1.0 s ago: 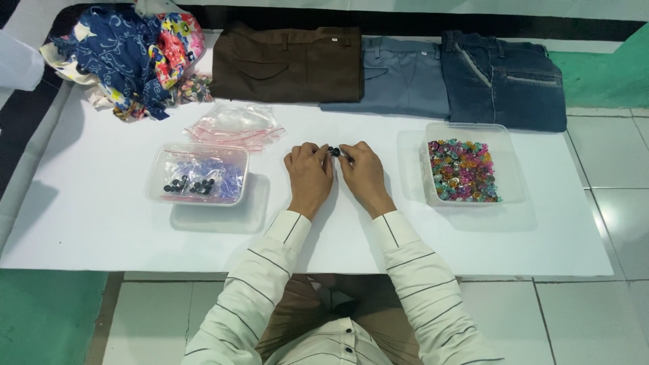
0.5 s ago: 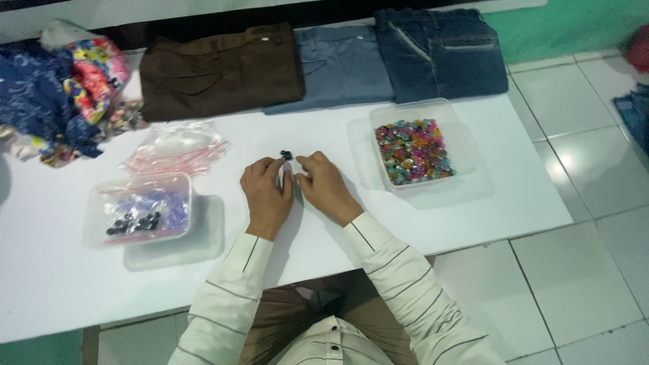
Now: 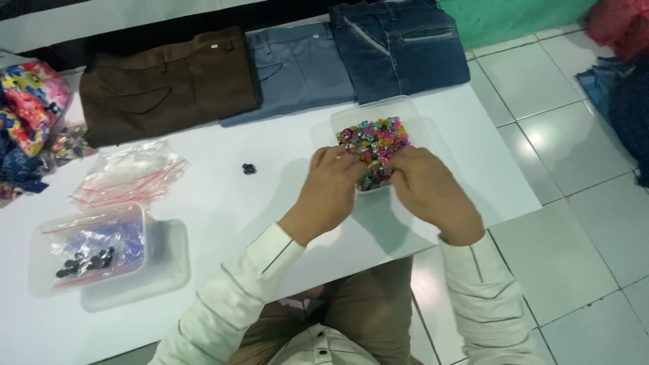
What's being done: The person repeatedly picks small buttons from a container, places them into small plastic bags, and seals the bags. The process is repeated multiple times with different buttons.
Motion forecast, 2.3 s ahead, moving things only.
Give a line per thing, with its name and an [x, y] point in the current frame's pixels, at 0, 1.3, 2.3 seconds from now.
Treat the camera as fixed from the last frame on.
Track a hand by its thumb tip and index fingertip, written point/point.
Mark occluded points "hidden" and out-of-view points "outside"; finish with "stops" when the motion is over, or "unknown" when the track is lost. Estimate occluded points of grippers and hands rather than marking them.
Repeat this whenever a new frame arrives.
left hand: [348, 180]/[364, 171] [362, 155]/[365, 156] [378, 155]/[376, 154]
right hand: [397, 172]/[388, 173] [411, 142]/[399, 135] [413, 146]/[410, 155]

